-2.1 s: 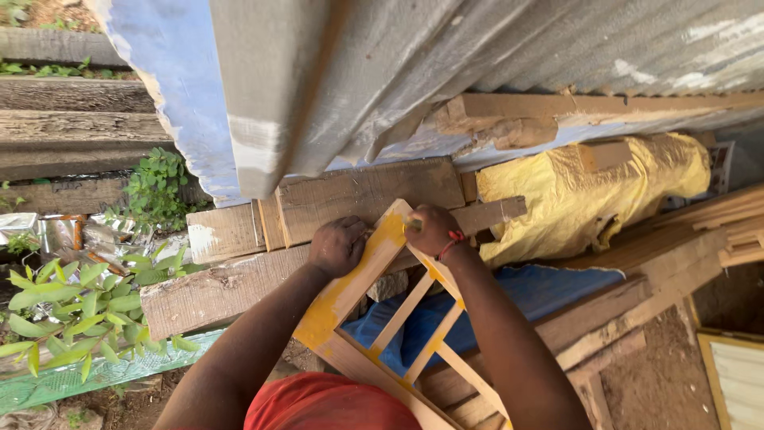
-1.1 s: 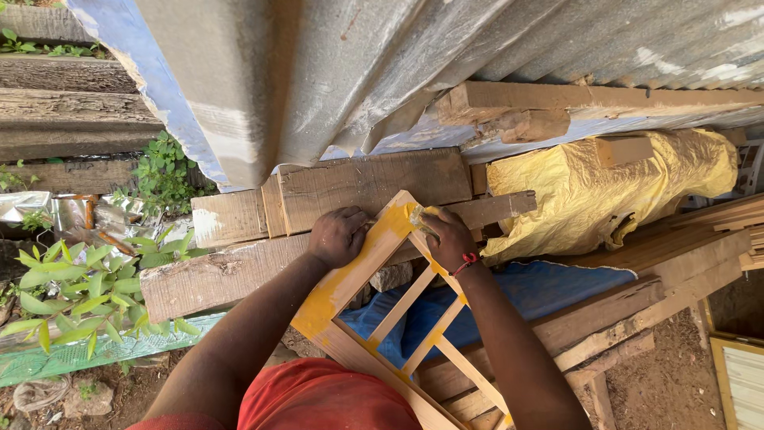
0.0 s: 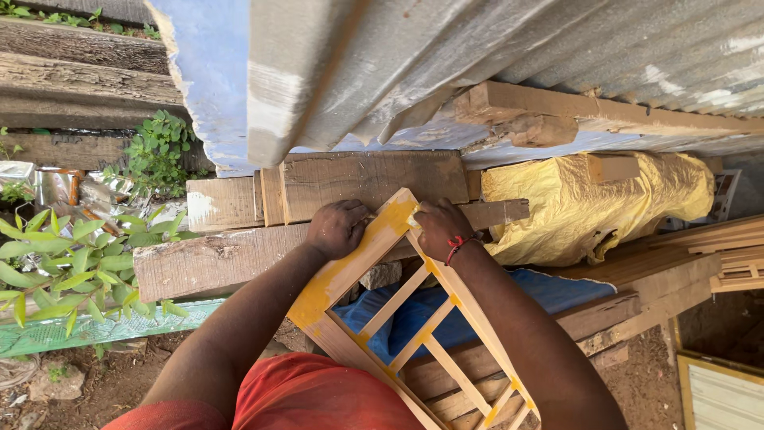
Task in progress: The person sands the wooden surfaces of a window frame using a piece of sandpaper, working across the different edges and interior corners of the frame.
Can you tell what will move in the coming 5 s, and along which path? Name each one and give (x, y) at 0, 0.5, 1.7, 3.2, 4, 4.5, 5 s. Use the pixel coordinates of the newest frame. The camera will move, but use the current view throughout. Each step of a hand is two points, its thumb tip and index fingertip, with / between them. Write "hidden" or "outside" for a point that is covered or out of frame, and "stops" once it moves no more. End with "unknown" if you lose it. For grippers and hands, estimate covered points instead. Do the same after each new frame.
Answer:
wooden window frame: (427, 340) (427, 338) (437, 341) (415, 329) (404, 324) (398, 310) (395, 328)
metal putty scraper: (415, 217) (416, 194) (447, 355) outside outside outside outside
small putty blade with yellow filler: (369, 216) (370, 214) (411, 189) (376, 166) hidden hidden hidden
left hand: (363, 226)/(365, 216) (362, 226)/(366, 215) (410, 235)/(423, 198) (372, 165)/(373, 166) (377, 392)/(400, 377) (389, 392)/(413, 377) (432, 337)/(447, 298)
right hand: (427, 233)/(420, 223) (423, 211)/(416, 200) (437, 361)/(441, 340) outside outside outside outside/(473, 417)

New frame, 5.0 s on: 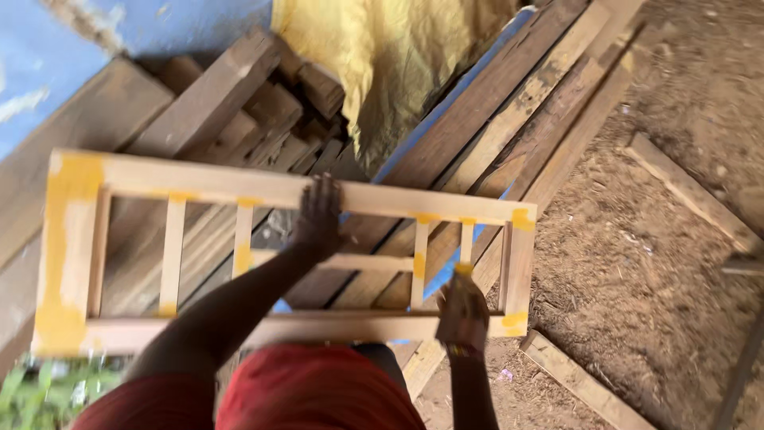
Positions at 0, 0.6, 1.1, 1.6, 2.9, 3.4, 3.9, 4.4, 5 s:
wooden window frame: (298, 260) (289, 271) (284, 269) (290, 271) (294, 268) (300, 275) (311, 286) (303, 286) (321, 285)
metal putty scraper: (455, 305) (394, 274) (340, 256) (353, 251) (378, 220) (397, 226) (426, 235) (441, 240) (479, 236)
left hand: (353, 237)/(338, 188) (315, 231)/(320, 195) (270, 171)/(279, 143) (301, 171)/(312, 149) (311, 178)/(322, 160) (312, 178)/(322, 163) (310, 187)/(319, 171) (335, 193)/(340, 171) (333, 190)/(336, 173)
right hand: (474, 290)/(465, 279) (413, 258)/(402, 242) (353, 240)/(341, 229) (370, 236)/(355, 221) (371, 234)/(372, 215) (392, 237)/(396, 219) (422, 242)/(425, 222) (440, 242)/(443, 226) (474, 240)/(476, 226)

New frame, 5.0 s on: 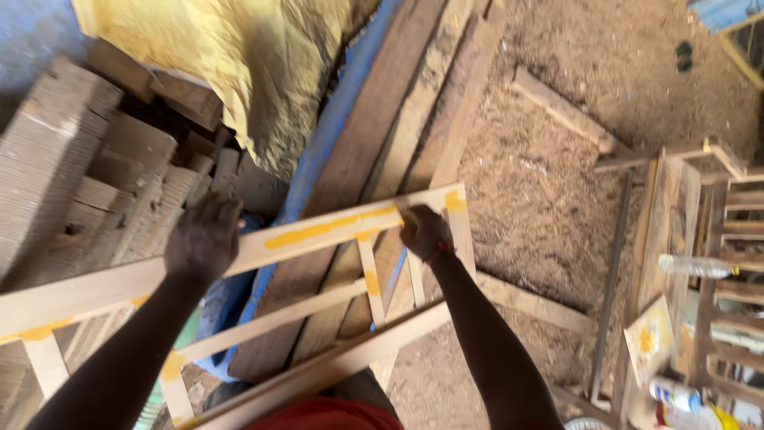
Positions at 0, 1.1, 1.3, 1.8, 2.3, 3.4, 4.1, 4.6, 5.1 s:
wooden window frame: (257, 325) (250, 333) (259, 323) (241, 327) (228, 330) (245, 312) (223, 346) (223, 334) (257, 319)
metal putty scraper: (408, 222) (436, 235) (443, 215) (391, 230) (337, 243) (371, 303) (455, 345) (471, 332) (439, 244)
left hand: (239, 222)/(236, 203) (246, 224)/(244, 195) (265, 215)/(256, 185) (258, 215)/(245, 187) (239, 222)/(238, 195) (217, 248)/(171, 209) (450, 282)/(450, 240) (451, 279)/(460, 246) (378, 278)/(388, 254)
right hand: (404, 228)/(403, 214) (428, 216)/(426, 222) (435, 200)/(433, 208) (384, 212)/(386, 219) (329, 224)/(331, 226) (379, 289)/(371, 283) (463, 324)/(453, 315) (489, 319)/(477, 311) (439, 251)/(438, 236)

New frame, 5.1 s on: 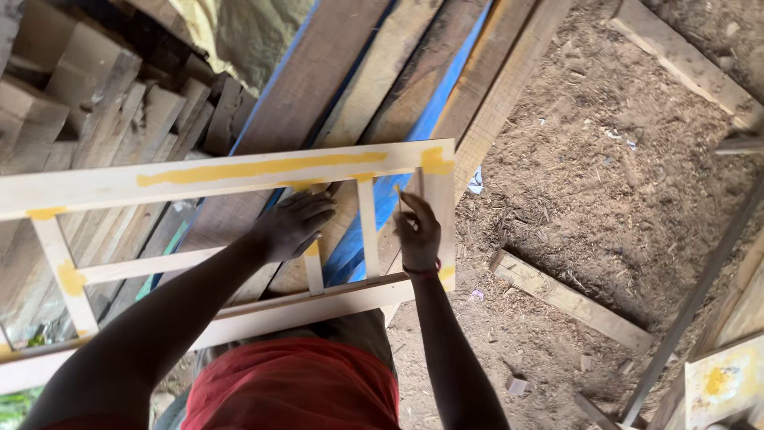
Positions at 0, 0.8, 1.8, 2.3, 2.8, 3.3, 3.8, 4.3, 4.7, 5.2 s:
wooden window frame: (179, 260) (174, 256) (156, 255) (159, 254) (175, 245) (170, 254) (165, 257) (156, 251) (149, 250) (187, 261)
metal putty scraper: (401, 205) (393, 176) (439, 164) (383, 190) (444, 171) (459, 166) (475, 166) (471, 176) (471, 185) (448, 165)
left hand: (319, 236)/(333, 210) (333, 235)/(346, 213) (331, 226)/(349, 208) (332, 226)/(340, 218) (327, 219)/(337, 211) (327, 221)/(337, 209) (328, 221)/(337, 209) (328, 226)/(340, 214) (324, 229)/(343, 213) (322, 232)/(347, 217)
right hand: (397, 214)/(403, 195) (390, 187)/(390, 166) (431, 154)/(438, 165) (378, 187)/(380, 179) (440, 177)/(441, 158) (456, 173)/(453, 159) (474, 179)/(476, 169) (466, 161)/(470, 165) (480, 159)/(466, 155) (445, 173)/(445, 153)

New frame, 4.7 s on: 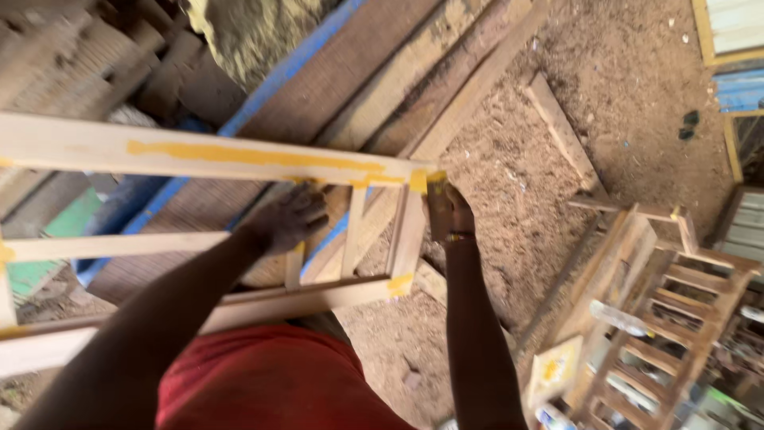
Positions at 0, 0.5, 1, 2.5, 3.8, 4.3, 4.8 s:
wooden window frame: (131, 245) (177, 260) (146, 252) (116, 252) (116, 252) (144, 247) (149, 246)
metal putty scraper: (438, 205) (421, 186) (423, 180) (371, 225) (359, 287) (388, 276) (393, 275)
left hand: (303, 232)/(325, 218) (300, 235)/(327, 222) (302, 238)/(323, 223) (268, 228)/(269, 217) (272, 256)/(269, 244) (288, 270)/(285, 270) (292, 280)/(289, 275)
right hand: (450, 185)/(436, 180) (417, 192)/(420, 175) (417, 165)/(421, 174) (368, 208)/(359, 196) (362, 283)/(359, 262) (387, 279)/(387, 264) (392, 279)/(394, 264)

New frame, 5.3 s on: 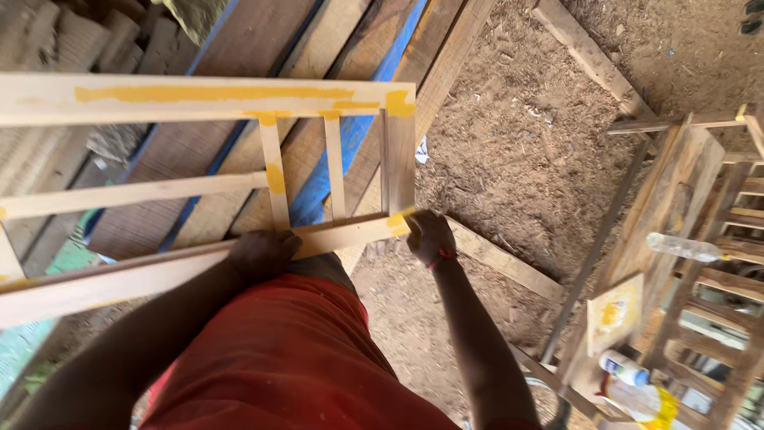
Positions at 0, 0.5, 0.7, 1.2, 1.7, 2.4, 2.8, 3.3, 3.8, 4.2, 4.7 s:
wooden window frame: (125, 193) (129, 186) (111, 211) (71, 210) (79, 211) (94, 215) (100, 210) (127, 215) (110, 226) (111, 191) (153, 166)
metal putty scraper: (413, 225) (417, 228) (401, 223) (375, 237) (381, 229) (386, 245) (451, 243) (412, 274) (407, 276) (413, 250) (385, 236)
left hand: (292, 253)/(290, 250) (295, 254)/(294, 250) (284, 253)/(285, 250) (258, 259)/(254, 257) (260, 261)/(258, 256) (273, 260)/(271, 258) (279, 263)/(280, 256) (319, 275)/(312, 269) (326, 228)/(328, 181) (330, 243)/(344, 223) (184, 269)/(176, 228)
right hand: (410, 232)/(406, 219) (413, 224)/(415, 216) (391, 216)/(394, 214) (374, 239)/(370, 224) (375, 229)/(378, 224) (393, 258)/(384, 239) (426, 243)/(424, 240) (411, 276)/(412, 263) (406, 274)/(404, 263) (411, 251)/(418, 240) (372, 231)/(379, 218)

